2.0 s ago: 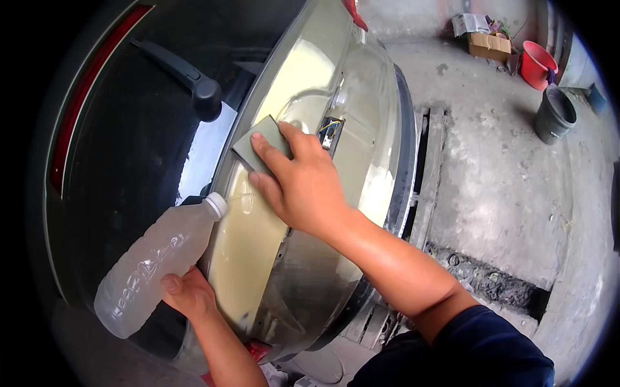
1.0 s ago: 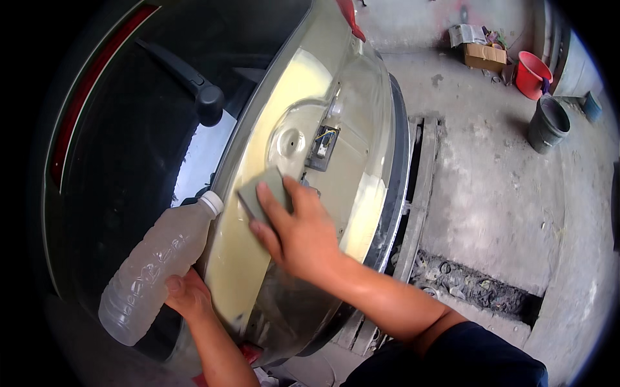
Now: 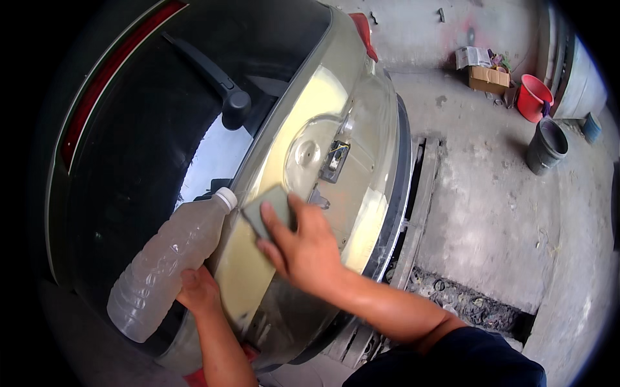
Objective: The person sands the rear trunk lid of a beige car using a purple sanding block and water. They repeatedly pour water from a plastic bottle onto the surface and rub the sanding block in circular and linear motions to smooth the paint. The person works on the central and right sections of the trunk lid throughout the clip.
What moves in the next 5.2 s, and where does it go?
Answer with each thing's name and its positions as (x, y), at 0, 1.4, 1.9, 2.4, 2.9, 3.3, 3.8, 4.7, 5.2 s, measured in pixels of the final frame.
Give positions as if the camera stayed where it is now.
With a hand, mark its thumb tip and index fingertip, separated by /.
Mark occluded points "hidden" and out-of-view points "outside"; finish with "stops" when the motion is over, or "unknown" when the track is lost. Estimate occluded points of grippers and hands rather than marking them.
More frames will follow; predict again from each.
clear plastic water bottle: (168, 264) (170, 263) (168, 261) (169, 262) (170, 264) (171, 231) (182, 212) (174, 213) (174, 215)
purple sanding block with gray sandpaper: (277, 223) (294, 160) (270, 225) (267, 259) (277, 200) (294, 177) (304, 144) (287, 201) (311, 130)
left hand: (185, 272)/(158, 243) (186, 264)/(158, 244) (188, 263)/(158, 242) (189, 259)/(159, 241) (187, 267)/(157, 246) (184, 233)/(168, 213) (196, 214)/(179, 190) (181, 215)/(173, 189) (181, 211)/(177, 193)
right hand: (264, 245)/(266, 207) (277, 167)/(282, 137) (259, 244)/(257, 209) (256, 279)/(252, 245) (262, 208)/(272, 171) (276, 184)/(289, 148) (284, 150)/(299, 121) (270, 216)/(279, 177) (294, 125)/(309, 99)

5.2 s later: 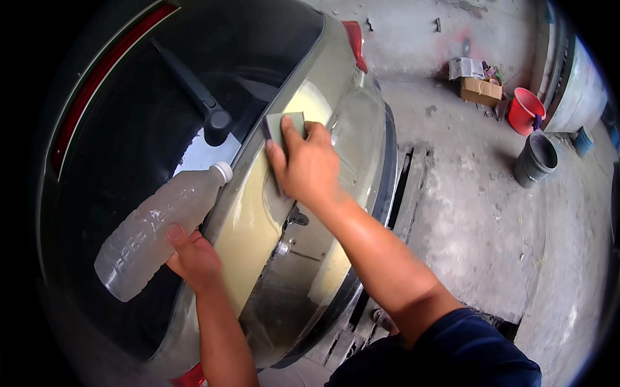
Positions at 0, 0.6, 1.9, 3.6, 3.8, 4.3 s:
clear plastic water bottle: (158, 231) (160, 235) (164, 234) (200, 236) (203, 243) (202, 235)
purple sanding block with gray sandpaper: (290, 150) (270, 201) (284, 156) (293, 131) (314, 108) (297, 138)
left hand: (165, 229)/(161, 209) (171, 235)/(156, 213) (186, 223)/(165, 209) (214, 242)/(184, 237) (223, 241)/(188, 238) (219, 232)/(184, 231)
right hand: (273, 145)/(290, 118) (254, 213)/(262, 178) (273, 164)/(271, 138) (318, 140)/(294, 141) (327, 120)/(306, 120) (316, 148)/(293, 150)

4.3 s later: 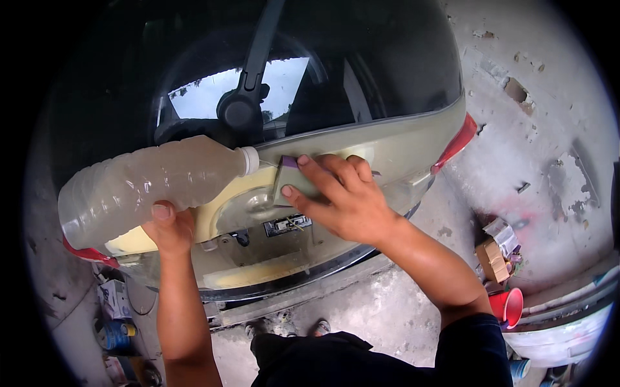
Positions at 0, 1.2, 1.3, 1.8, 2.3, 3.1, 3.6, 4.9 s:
clear plastic water bottle: (153, 188) (158, 178) (157, 178) (151, 179) (152, 178) (149, 176) (153, 173) (190, 181)
purple sanding block with gray sandpaper: (312, 184) (377, 187) (380, 187) (309, 179) (337, 184) (344, 177) (378, 186) (378, 148)
left hand: (162, 208)/(149, 161) (157, 200)/(148, 149) (160, 203)/(148, 148) (157, 199)/(144, 150) (160, 200)/(151, 148) (151, 196)/(146, 149) (157, 195)/(147, 149) (233, 189)/(200, 152)
right hand: (317, 206)/(295, 192) (376, 204)/(357, 198) (382, 202)/(364, 197) (319, 200)/(297, 186) (347, 203)/(327, 188) (346, 199)/(330, 184) (369, 205)/(359, 187) (358, 161)/(378, 138)

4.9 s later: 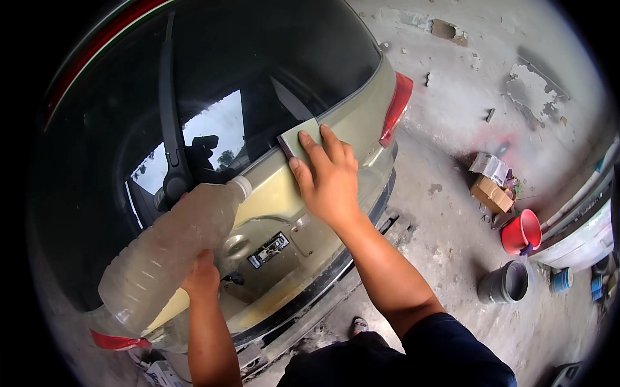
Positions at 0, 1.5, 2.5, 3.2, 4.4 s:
clear plastic water bottle: (172, 252) (161, 262) (155, 253) (173, 242) (176, 240)
purple sanding block with gray sandpaper: (310, 155) (330, 161) (306, 187) (310, 205) (338, 177)
left hand: (208, 244)/(171, 224) (191, 272)/(152, 222) (188, 244)/(162, 223) (205, 237)/(175, 212) (210, 244)/(177, 194)
right hand: (298, 174)/(306, 146) (308, 170)/(318, 147) (290, 194)/(304, 167) (294, 221)/(306, 193) (317, 191)/(334, 167)

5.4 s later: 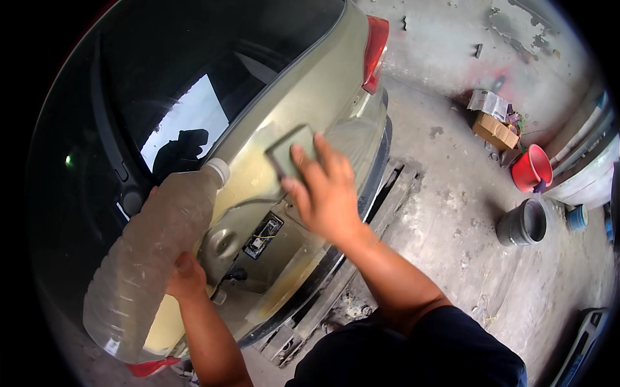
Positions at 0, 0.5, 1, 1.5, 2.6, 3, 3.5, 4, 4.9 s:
clear plastic water bottle: (151, 256) (152, 257) (149, 259) (145, 259) (128, 313) (130, 333) (136, 354) (145, 358) (124, 346)
purple sanding block with gray sandpaper: (301, 164) (311, 151) (283, 206) (277, 147) (239, 209) (232, 211) (269, 172) (220, 221) (197, 297)
left hand: (175, 255)/(139, 209) (180, 247)/(139, 206) (173, 248)/(137, 209) (161, 248)/(132, 230) (151, 322)/(113, 283) (154, 344)/(112, 304) (157, 358)/(118, 324) (160, 358)/(128, 336) (135, 352)/(112, 320)
right hand: (288, 184)/(297, 146) (298, 173)/(303, 139) (273, 220)/(273, 186) (265, 162)/(270, 123) (243, 231)/(221, 211) (247, 229)/(219, 222) (279, 190)/(253, 188) (233, 236)/(205, 244) (202, 307)/(187, 289)

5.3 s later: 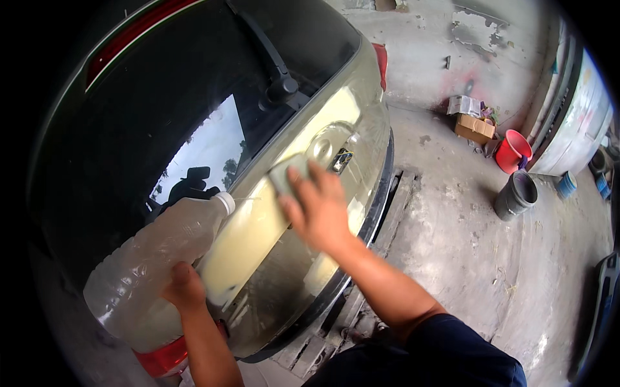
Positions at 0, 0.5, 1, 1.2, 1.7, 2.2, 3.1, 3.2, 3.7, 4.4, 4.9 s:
clear plastic water bottle: (157, 259) (151, 246) (151, 243) (144, 251) (125, 297) (132, 298) (136, 280) (135, 282) (136, 281) (135, 281) (226, 320)
purple sanding block with gray sandpaper: (298, 189) (309, 163) (266, 226) (294, 179) (290, 187) (278, 199) (278, 227) (271, 258) (296, 211) (345, 185) (364, 265)
left hand: (177, 264)/(153, 238) (164, 255)/(142, 231) (164, 248)/(148, 221) (155, 257)/(138, 234) (140, 304)/(117, 277) (143, 304)/(124, 277) (146, 290)/(132, 261) (145, 292)/(130, 261) (145, 293)/(129, 260) (148, 290)/(127, 262) (217, 295)/(201, 271)
right hand: (287, 200)/(296, 171) (301, 156)/(314, 136) (253, 240)/(260, 210) (282, 180)/(296, 155) (273, 188)/(291, 165) (262, 195)/(279, 171) (264, 238)/(276, 211) (257, 271)/(265, 245) (283, 213)/(299, 190) (361, 168)/(346, 150) (386, 243)/(343, 244)

